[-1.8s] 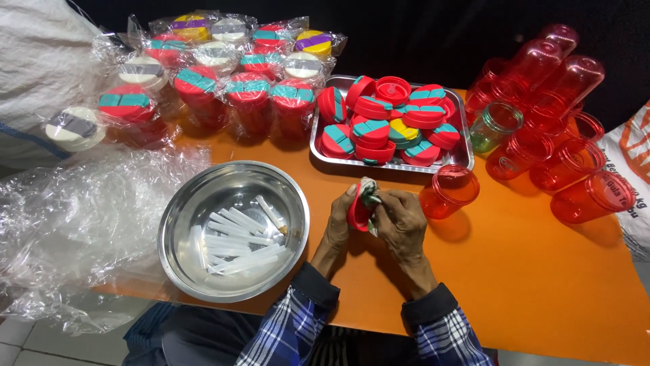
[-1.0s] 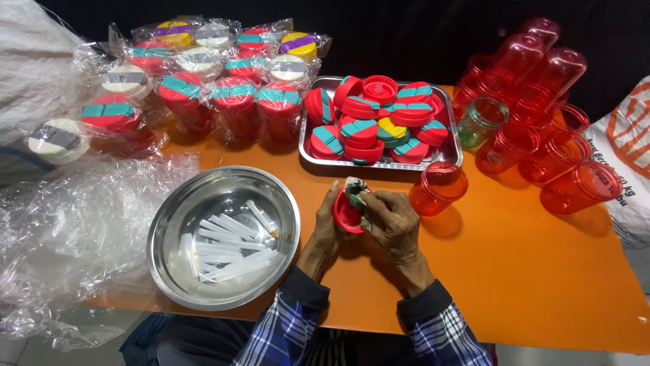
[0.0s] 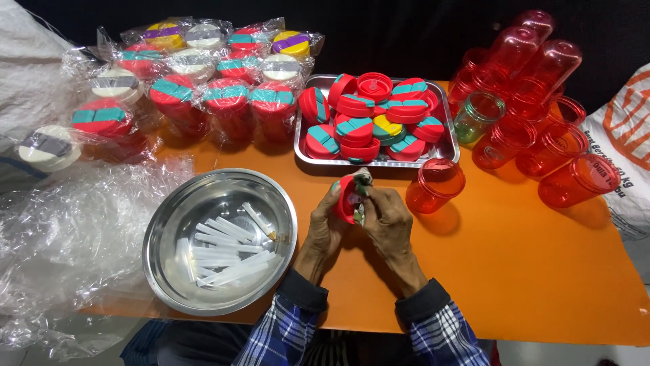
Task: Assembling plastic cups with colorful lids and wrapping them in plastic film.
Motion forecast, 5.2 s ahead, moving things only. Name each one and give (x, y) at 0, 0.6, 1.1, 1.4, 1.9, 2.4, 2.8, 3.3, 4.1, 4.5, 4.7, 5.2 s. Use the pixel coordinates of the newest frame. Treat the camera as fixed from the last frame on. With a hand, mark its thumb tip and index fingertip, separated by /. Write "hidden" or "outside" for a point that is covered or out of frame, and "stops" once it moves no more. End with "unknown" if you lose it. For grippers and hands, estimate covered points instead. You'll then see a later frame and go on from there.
red lid with teal stripe: (349, 199) (347, 198) (344, 213) (333, 197) (327, 192) (349, 202) (343, 199) (334, 192) (335, 201) (336, 206) (326, 198) (335, 198)
green and white cloth: (363, 191) (375, 201) (345, 196) (344, 206) (357, 194) (369, 180) (372, 182) (341, 213) (331, 212) (357, 185) (346, 199) (357, 184)
left hand: (335, 184)/(352, 175) (322, 180)/(344, 182) (334, 181)/(358, 190) (311, 177)/(344, 185) (300, 174)/(327, 181) (344, 195)/(352, 186) (338, 193)/(341, 181) (312, 182)/(331, 183) (323, 187)/(351, 195) (304, 187)/(333, 176) (302, 185)/(331, 173) (314, 185)/(332, 181)
right hand: (367, 195)/(364, 189) (374, 197)/(373, 200) (354, 204)/(346, 205) (350, 222)/(341, 218) (371, 201)/(365, 194) (376, 190)/(372, 186) (370, 188)/(373, 196) (339, 217)/(347, 209) (334, 224)/(335, 217) (362, 196)/(361, 217) (350, 218)/(341, 206) (361, 202)/(352, 189)

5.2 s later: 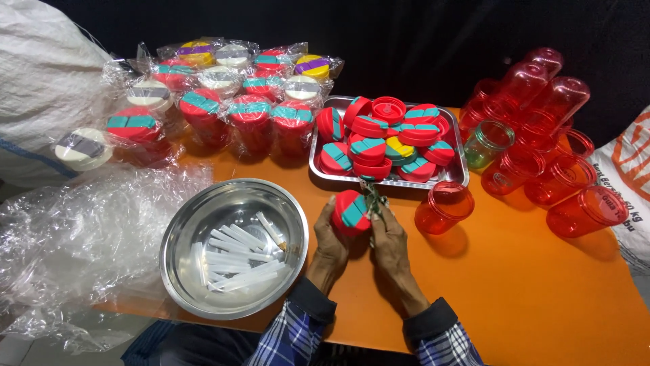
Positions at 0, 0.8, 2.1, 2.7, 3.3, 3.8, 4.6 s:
red lid with teal stripe: (351, 212) (373, 225) (342, 199) (357, 219) (362, 230) (360, 214) (376, 226)
green and white cloth: (373, 200) (391, 193) (346, 216) (381, 199) (376, 203) (363, 242) (501, 254)
left hand: (332, 198)/(350, 196) (374, 207)/(381, 218) (351, 242)/(335, 225) (331, 200)/(360, 204) (351, 203)/(369, 214) (358, 203)/(357, 194) (403, 243)/(379, 209)
right hand: (376, 218)/(367, 205) (397, 202)/(390, 209) (359, 232)/(349, 225) (383, 209)/(374, 208) (377, 216)/(371, 204) (364, 245)/(361, 239) (493, 252)/(522, 250)

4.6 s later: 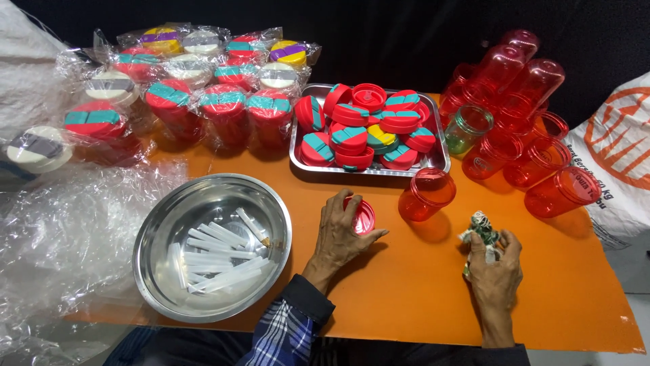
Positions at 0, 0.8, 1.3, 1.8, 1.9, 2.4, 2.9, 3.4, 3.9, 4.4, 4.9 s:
red lid with teal stripe: (359, 216) (352, 221) (352, 221) (352, 221) (352, 221) (352, 221) (348, 210) stops
translucent plastic straw: (251, 225) (251, 225) (242, 218) (234, 212) (239, 203) (357, 192) (362, 194) (357, 198) stops
left hand: (386, 232)/(361, 198) (324, 225)/(328, 206) (241, 261)/(236, 226) (246, 265)/(237, 225) (241, 259)/(234, 219) (353, 253)/(328, 220) (361, 229)/(343, 186) (352, 216)/(349, 207) stops
right hand: (474, 235)/(502, 231) (401, 249)/(401, 239) (260, 238)/(259, 229) (249, 226)/(253, 214) (252, 215)/(252, 204) (349, 203)/(347, 198) (356, 199)/(355, 193) (349, 203)/(348, 195) (349, 204)/(347, 198) (349, 207)/(349, 200) (347, 206)/(352, 204)

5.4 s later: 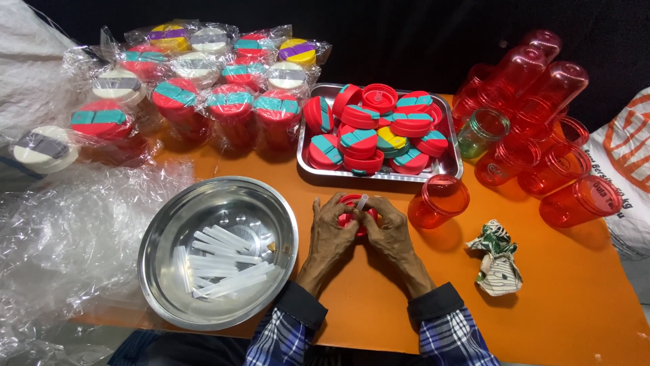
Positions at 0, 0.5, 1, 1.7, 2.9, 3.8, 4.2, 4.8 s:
red lid with teal stripe: (356, 215) (355, 215) (356, 215) (357, 213) (357, 219) (362, 249) (357, 265) (358, 263)
green and white cloth: (496, 258) (496, 258) (496, 258) (496, 258) (491, 246) (419, 283) (379, 256) (392, 233)
translucent plastic straw: (361, 205) (360, 206) (361, 206) (360, 205) (361, 210) (359, 219) (386, 225) (368, 254)
left hand: (358, 217)/(357, 215) (357, 217)/(355, 216) (357, 217)/(355, 218) (355, 218)/(354, 214) (371, 243)/(343, 201) (358, 260)/(356, 226) (355, 269)/(364, 247) (368, 279)/(344, 240)
right hand: (355, 210)/(354, 201) (356, 212)/(359, 209) (355, 212)/(361, 212) (355, 212)/(360, 210) (471, 258)/(506, 244) (436, 297)/(439, 291) (406, 285)/(394, 267) (413, 263)/(399, 245)

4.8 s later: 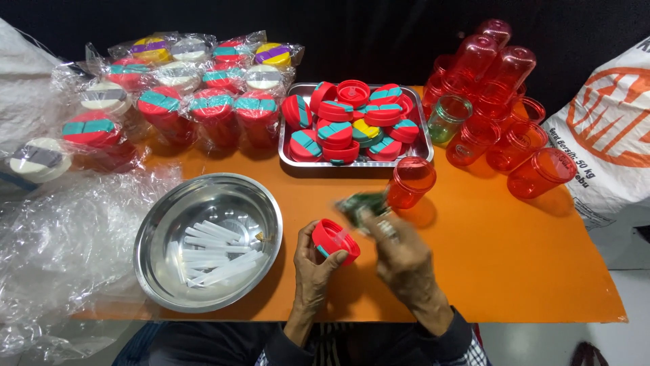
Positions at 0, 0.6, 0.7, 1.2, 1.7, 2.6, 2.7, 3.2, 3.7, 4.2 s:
red lid with teal stripe: (335, 242) (335, 239) (333, 242) (333, 251) (335, 255) (334, 240) (335, 241) (330, 246) (329, 243) (324, 236)
green and white cloth: (364, 211) (370, 210) (358, 220) (360, 231) (355, 244) (353, 215) (370, 206) (367, 223) (352, 238) (411, 217)
translucent plastic straw: (343, 233) (347, 230) (348, 233) (350, 247) (350, 254) (348, 232) (348, 230) (352, 232) (354, 229) (348, 217)
left hand: (344, 253)/(322, 224) (349, 253)/(321, 220) (343, 251)/(321, 221) (306, 226)/(337, 229) (311, 226)/(342, 235) (337, 248)/(322, 224) (338, 250)/(321, 226) (303, 232)/(328, 227) (306, 230)/(334, 224) (315, 234)/(320, 226)
right hand: (382, 235)/(366, 218) (381, 235)/(366, 216) (371, 240)/(356, 225) (373, 243)/(366, 231) (370, 251)/(364, 236) (371, 237)/(362, 219) (382, 227)/(377, 210) (376, 233)/(375, 212) (359, 242)/(352, 242) (436, 222)/(431, 220)

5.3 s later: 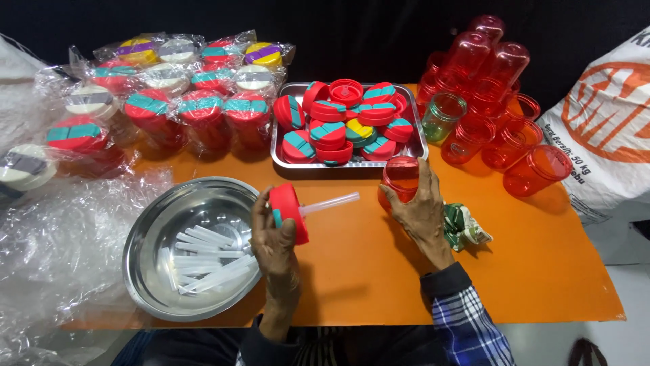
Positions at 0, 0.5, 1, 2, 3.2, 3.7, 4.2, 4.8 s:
red lid with teal stripe: (287, 213) (337, 170) (348, 180) (345, 181) (334, 184) stops
transparent red cup: (400, 182) (350, 199) (354, 205) (336, 203) stops
left hand: (292, 222)/(267, 189) (360, 188)/(328, 141) (366, 200)/(345, 154) (362, 203)/(326, 169) (359, 202)/(326, 171) (362, 205)/(327, 172) (359, 203)/(322, 170) (362, 204)/(321, 172)
right hand: (380, 189)/(420, 156) (327, 211)/(365, 169) (333, 216)/(363, 174) (378, 206)/(379, 167) (324, 211)/(333, 161) (317, 200)/(349, 168) (336, 202)/(330, 166) (358, 215)/(319, 165)

